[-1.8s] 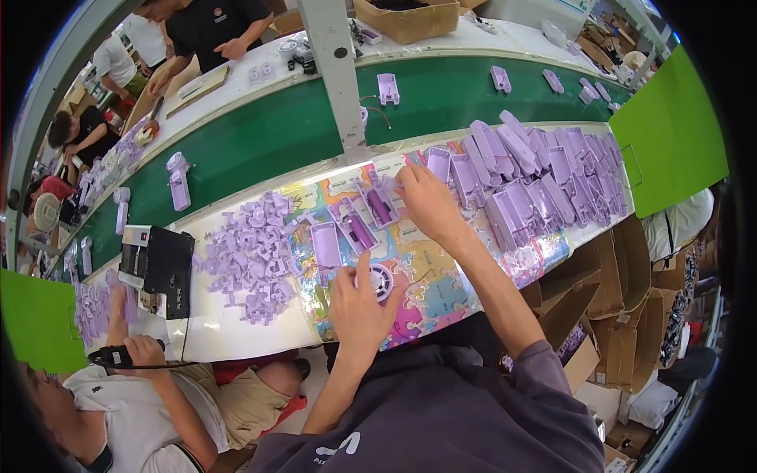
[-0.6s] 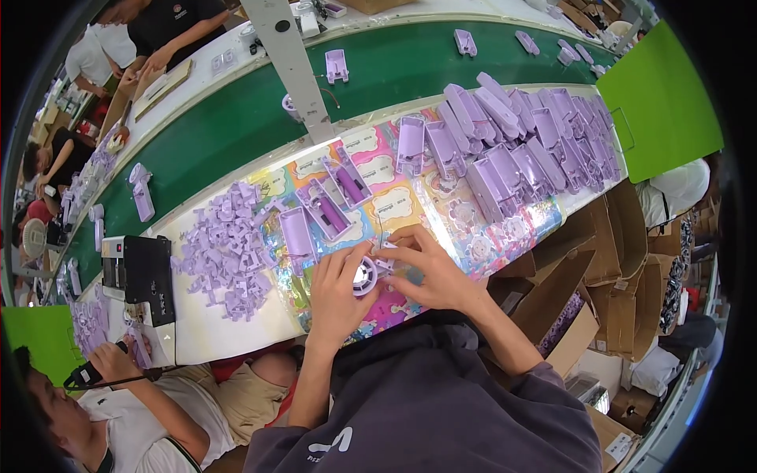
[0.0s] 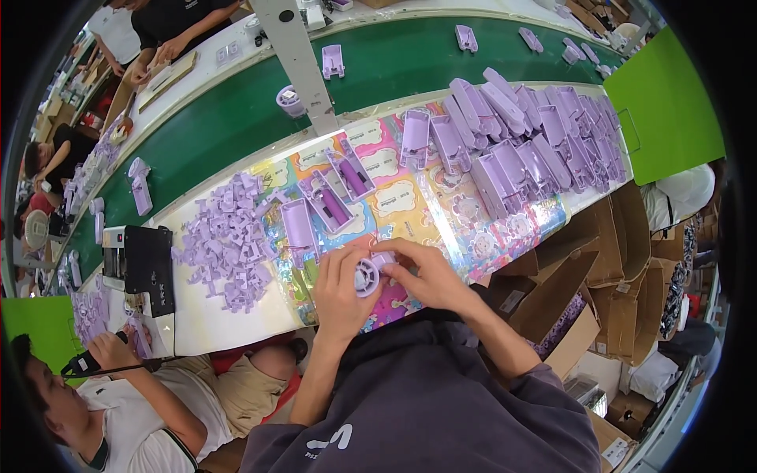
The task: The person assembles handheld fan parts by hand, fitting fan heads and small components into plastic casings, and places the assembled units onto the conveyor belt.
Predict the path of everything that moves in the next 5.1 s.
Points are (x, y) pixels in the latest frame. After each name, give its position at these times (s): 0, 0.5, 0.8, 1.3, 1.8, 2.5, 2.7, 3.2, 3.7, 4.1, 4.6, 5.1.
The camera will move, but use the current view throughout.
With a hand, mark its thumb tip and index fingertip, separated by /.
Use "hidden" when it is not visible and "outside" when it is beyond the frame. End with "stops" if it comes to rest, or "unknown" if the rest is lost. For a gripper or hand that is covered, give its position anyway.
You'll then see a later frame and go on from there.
round purple fan head with wires: (364, 277) (368, 294) (365, 294) (384, 261) (411, 247) (390, 241) (382, 237) (377, 240) (374, 250) (372, 256) (378, 263) (378, 243)
small purple hinge connector: (383, 259) (386, 272) (386, 272) (381, 236) (411, 220) (356, 242) (351, 242) (346, 235) (342, 246) (339, 250) (343, 262) (353, 260)
purple fan handle casing: (298, 225) (298, 225) (298, 225) (298, 225) (303, 219) (331, 247) (331, 248) (328, 244) (324, 255) (320, 257) (326, 270) (335, 270)
left hand: (381, 278)/(367, 250) (375, 276)/(372, 271) (374, 277)/(370, 272) (346, 275)/(351, 243) (309, 253)/(330, 232) (341, 265)/(339, 216) (344, 265)/(338, 220) (351, 254)/(339, 224) (347, 264)/(342, 236) (347, 272)/(342, 240) (349, 282)/(349, 252) (352, 277)/(354, 247)
right hand: (387, 270)/(376, 250) (384, 282)/(383, 248) (383, 283)/(379, 251) (366, 280)/(386, 235) (396, 264)/(406, 225) (388, 258)/(377, 210) (389, 255)/(360, 211) (395, 255)/(354, 214) (392, 262)/(354, 227) (394, 266)/(350, 239) (392, 276)/(354, 246) (387, 268)/(359, 226)

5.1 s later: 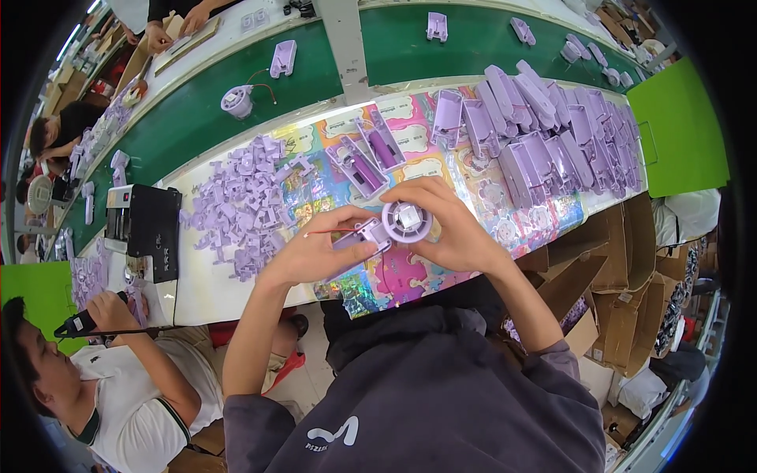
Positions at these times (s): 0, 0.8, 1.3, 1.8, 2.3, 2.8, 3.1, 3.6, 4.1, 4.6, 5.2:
round purple fan head with wires: (407, 218) (443, 221) (442, 228) (427, 211) (420, 215) (385, 213) (327, 113) (226, 48) stops
small purple hinge connector: (377, 233) (400, 238) (401, 245) (385, 226) (377, 228) (358, 232) (310, 147) (220, 79) stops
purple fan handle casing: (357, 242) (377, 224) (370, 225) (363, 237) (352, 234) (335, 238) (290, 162) (219, 98) stops
round purple fan head with wires: (237, 102) (237, 102) (237, 102) (237, 102) (237, 102) (237, 102) (237, 102) (237, 102) (156, 114) (229, 199) (343, 244)
small purple hinge connector: (300, 164) (300, 164) (300, 164) (300, 164) (300, 164) (300, 164) (300, 164) (300, 164) (301, 163) (328, 154) (369, 216)
left hand: (375, 251)/(377, 221) (373, 258)/(388, 231) (377, 269)/(390, 250) (352, 255)/(354, 208) (365, 249)/(360, 216) (359, 247)/(349, 216) (317, 166)/(311, 149) (266, 78)/(264, 81) (202, 129)/(184, 118) (283, 204)/(249, 173) (379, 253)/(344, 219)
right hand: (411, 245)/(389, 198) (408, 265)/(396, 207) (415, 274)/(400, 220) (408, 241)/(394, 196) (419, 240)/(382, 197) (395, 242)/(366, 195) (379, 188)/(376, 125) (416, 200)/(418, 184) (323, 173)/(308, 155) (322, 173)/(322, 144) (368, 210)/(376, 184)

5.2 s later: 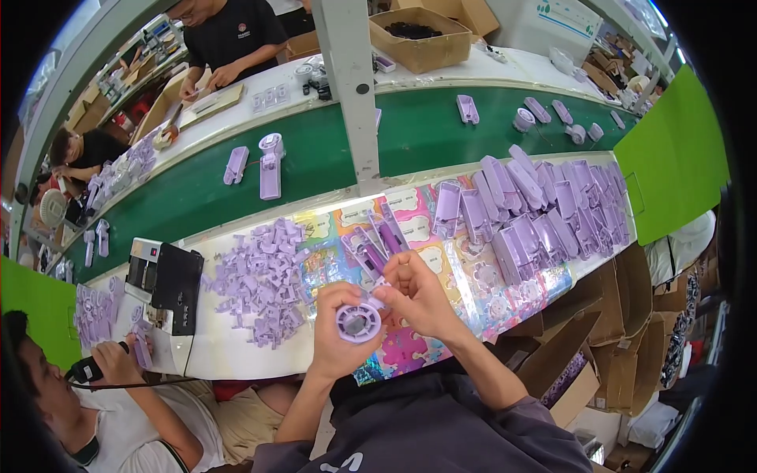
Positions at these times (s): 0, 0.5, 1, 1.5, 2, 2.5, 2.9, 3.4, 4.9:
round purple fan head with wires: (357, 322) (408, 294) (409, 291) (417, 299) (463, 309) (443, 318) (440, 309) (436, 307) (425, 309)
small purple hinge connector: (378, 298) (429, 279) (425, 281) (434, 287) (444, 294) (420, 322) (412, 313) (407, 311) (399, 313)
purple fan handle casing: (235, 164) (229, 162) (214, 166) (309, 284) (384, 319) (401, 312) (398, 311) (398, 313) (393, 318)
left hand: (385, 328)/(358, 300) (236, 179)/(226, 171) (217, 174)/(198, 167) (302, 312)/(282, 287) (360, 344)/(377, 307) (388, 327)/(391, 291) (394, 330)/(388, 292) (394, 333)/(392, 293) (403, 328)/(399, 296)
right hand: (378, 292)/(385, 270) (428, 271)/(429, 265) (430, 266)/(426, 264) (407, 318)/(412, 276) (452, 330)/(445, 301) (453, 337)/(429, 310) (449, 328)/(426, 295) (446, 323)/(419, 293) (443, 327)/(405, 302)

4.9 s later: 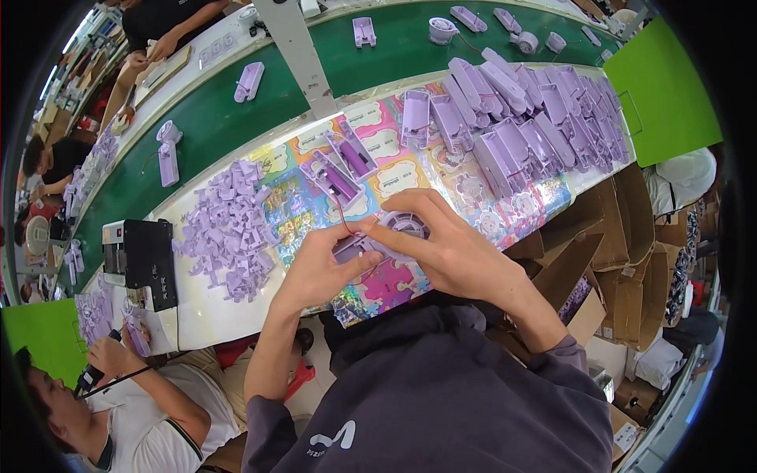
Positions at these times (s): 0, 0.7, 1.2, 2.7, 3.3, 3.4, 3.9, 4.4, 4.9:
round purple fan head with wires: (401, 234) (406, 238) (403, 223) (410, 232) (398, 239) (398, 238) (380, 230) (229, 91) (216, 80)
small purple hinge connector: (369, 241) (373, 249) (375, 234) (381, 243) (374, 249) (373, 247) (354, 249) (226, 107) (217, 94)
purple fan handle casing: (350, 247) (354, 254) (354, 242) (360, 254) (351, 261) (350, 257) (336, 260) (225, 128) (219, 111)
purple fan handle casing: (248, 82) (248, 82) (248, 82) (248, 82) (248, 82) (248, 82) (248, 82) (248, 82) (183, 86)
left hand: (380, 259)/(372, 223) (381, 267)/(377, 236) (372, 251)/(364, 220) (357, 275)/(364, 220) (366, 281)/(374, 223) (366, 271)/(373, 223) (364, 263)/(361, 229) (240, 112)/(225, 114) (196, 119)/(186, 116)
right hand: (425, 253)/(371, 227) (429, 259)/(382, 245) (404, 254)/(378, 223) (416, 256)/(388, 226) (416, 261)/(376, 235) (414, 259)/(374, 233) (392, 257)/(363, 229) (408, 204)/(406, 184) (411, 204)/(411, 196)

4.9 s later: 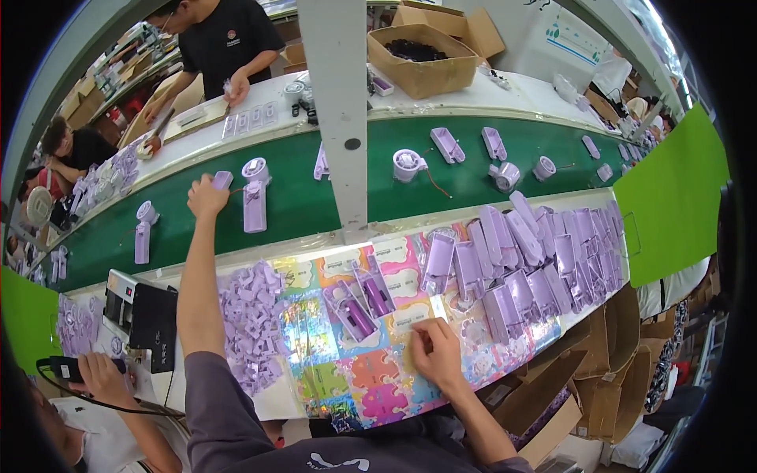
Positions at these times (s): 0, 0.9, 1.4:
purple fan handle casing: (220, 183) (268, 219) (333, 264)
purple fan handle casing: (322, 162) (309, 226) (301, 274)
left hand: (218, 185)/(207, 178) (308, 159)/(300, 144) (302, 270)/(293, 246)

